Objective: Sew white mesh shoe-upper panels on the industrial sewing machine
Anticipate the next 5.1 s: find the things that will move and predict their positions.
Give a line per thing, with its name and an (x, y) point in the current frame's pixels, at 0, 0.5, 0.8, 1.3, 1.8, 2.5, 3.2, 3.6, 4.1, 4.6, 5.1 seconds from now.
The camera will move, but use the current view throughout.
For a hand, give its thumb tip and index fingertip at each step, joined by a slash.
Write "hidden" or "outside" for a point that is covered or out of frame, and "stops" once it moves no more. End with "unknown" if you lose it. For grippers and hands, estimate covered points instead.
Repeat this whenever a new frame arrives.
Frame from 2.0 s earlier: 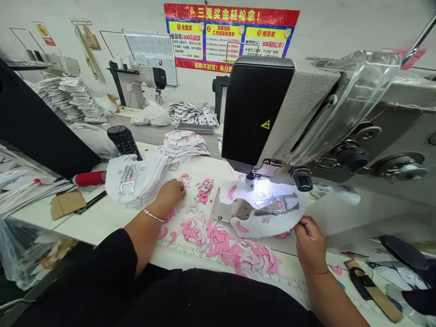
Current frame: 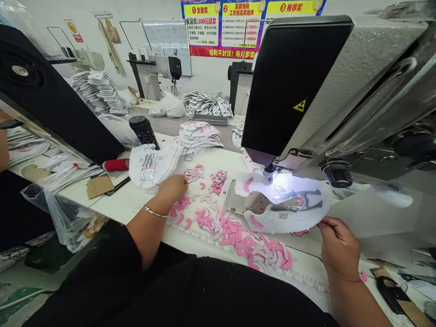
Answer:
white mesh shoe upper: (286, 203) (285, 203) (284, 203) (285, 202) (282, 203) (297, 201) (297, 201) (289, 188) stops
pink crescent trim piece: hidden hidden hidden hidden hidden (257, 208) (256, 192) (268, 190) stops
left hand: (185, 188)/(186, 189) (184, 188)/(184, 186) (183, 185)/(186, 178) (187, 183)/(187, 179) (187, 175)/(185, 179) (257, 203)/(252, 208) (256, 188)/(249, 190) (272, 183)/(263, 182) (272, 186)/(261, 186) stops
right hand: (322, 224)/(318, 219) (319, 223)/(315, 219) (317, 222)/(314, 219) (315, 222)/(312, 220) (320, 223)/(315, 219) (255, 211)/(255, 215) (295, 217)/(291, 214) (277, 203)/(277, 192) (281, 202)/(272, 193) (282, 203)/(276, 197) (281, 202)/(274, 193)

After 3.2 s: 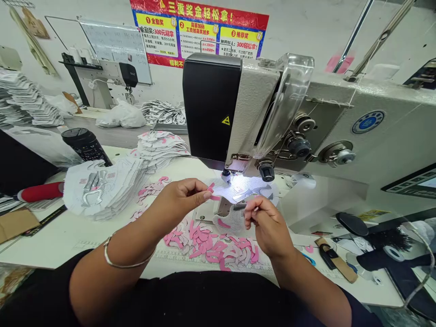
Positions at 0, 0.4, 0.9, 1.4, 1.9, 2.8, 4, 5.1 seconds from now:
white mesh shoe upper: (244, 191) (245, 189) (244, 188) (244, 187) (243, 188) (243, 188) (235, 194) (238, 190)
pink crescent trim piece: (215, 198) (228, 194) (229, 194) (230, 195) (228, 194) (229, 193) (234, 188) (231, 188)
left hand: (213, 194)/(209, 196) (230, 186)/(224, 187) (231, 190)/(223, 190) (231, 189)/(223, 191) (229, 188)/(221, 190) (230, 187)/(221, 189) (234, 186)/(233, 184) (221, 183)/(219, 182)
right hand: (250, 214)/(247, 212) (238, 204)/(237, 194) (241, 203)/(232, 196) (242, 203)/(235, 199) (240, 202)/(233, 195) (240, 203)/(234, 197) (246, 194)/(237, 190) (242, 195)/(235, 190)

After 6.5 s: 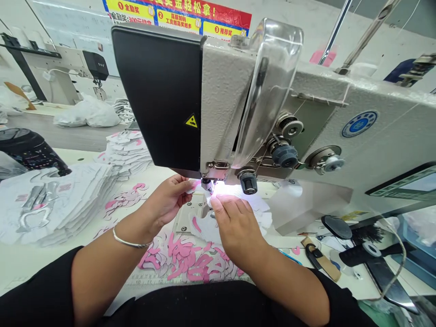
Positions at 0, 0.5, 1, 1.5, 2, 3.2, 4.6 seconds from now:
white mesh shoe upper: (230, 215) (225, 218) (219, 222) (218, 223) (216, 220) (226, 220) (216, 206)
left hand: (199, 182)/(193, 186) (212, 196)/(211, 200) (213, 196)/(213, 198) (215, 195)/(216, 195) (214, 196)/(213, 198) (208, 195)/(207, 193) (200, 205)/(196, 206)
right hand: (223, 216)/(211, 198) (223, 218)/(211, 199) (233, 208)/(214, 197) (234, 211)/(217, 198) (229, 209)/(216, 199) (255, 194)/(254, 200) (237, 199)/(228, 192)

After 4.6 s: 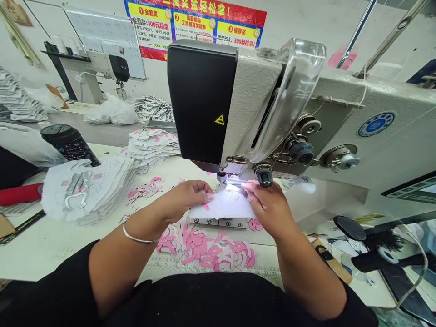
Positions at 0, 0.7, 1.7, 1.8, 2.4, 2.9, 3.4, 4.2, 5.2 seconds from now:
white mesh shoe upper: (228, 200) (233, 191) (233, 191) (233, 191) (232, 193) (236, 195) (233, 200) (227, 200) (226, 202)
pink crescent trim piece: hidden hidden (162, 197) (160, 192) (208, 196) (222, 196) (225, 198) (224, 197) (228, 194)
left hand: (215, 197)/(210, 197) (173, 199)/(174, 197) (161, 198)/(158, 197) (162, 193)/(160, 192) (206, 192)/(198, 190) (224, 188)/(220, 190) (226, 190)/(218, 193) (226, 191)/(219, 191) (229, 190)/(226, 184)
right hand: (249, 193)/(240, 187) (236, 230)/(226, 226) (230, 223)/(223, 219) (230, 223)/(222, 219) (236, 208)/(231, 198) (239, 205)/(231, 201) (238, 209)/(229, 201) (240, 207)/(228, 200) (244, 199)/(231, 196)

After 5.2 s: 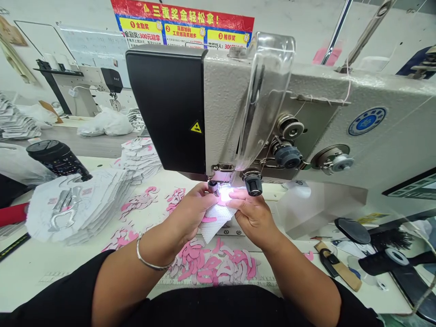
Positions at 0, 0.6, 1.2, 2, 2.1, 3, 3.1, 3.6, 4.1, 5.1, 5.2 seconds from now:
white mesh shoe upper: (221, 211) (222, 210) (224, 208) (222, 207) (221, 207) (229, 198) stops
left hand: (222, 199)/(219, 192) (222, 198)/(218, 193) (223, 198)/(218, 192) (217, 196)/(215, 189) (218, 196)/(215, 190) (216, 212)/(224, 200) (215, 210)/(224, 199) (212, 207)/(221, 201) (208, 204)/(218, 200) stops
right hand: (239, 207)/(225, 205) (237, 206)/(225, 204) (238, 203)/(226, 203) (237, 203)/(226, 200) (237, 203)/(225, 199) (235, 211)/(224, 201) (236, 211)/(223, 201) (245, 209)/(223, 199) (238, 218)/(221, 201) (235, 215)/(221, 198) (235, 215)/(222, 200)

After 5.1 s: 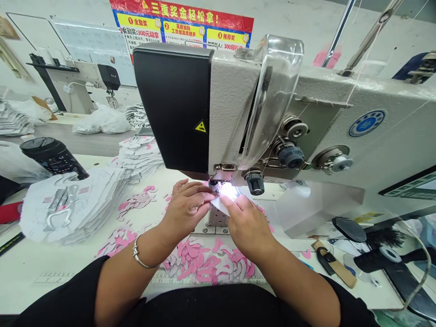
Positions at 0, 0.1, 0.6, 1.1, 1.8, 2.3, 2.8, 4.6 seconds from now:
white mesh shoe upper: (226, 199) (226, 199) (226, 200) (226, 199) (228, 203) (228, 202) (222, 213) (223, 209)
pink crescent trim piece: hidden hidden hidden hidden (218, 202) (218, 201) (211, 217) (208, 200)
left hand: (209, 200)/(216, 199) (209, 200)/(216, 199) (210, 198)/(215, 198) (210, 197)/(215, 197) (212, 213)/(220, 210) (212, 213)/(220, 210) unknown
right hand: (235, 214)/(221, 198) (235, 214)/(222, 199) (235, 214)/(222, 200) (235, 213)/(221, 199) (240, 212)/(226, 208) (241, 211)/(226, 207) (231, 222)/(219, 225) unknown

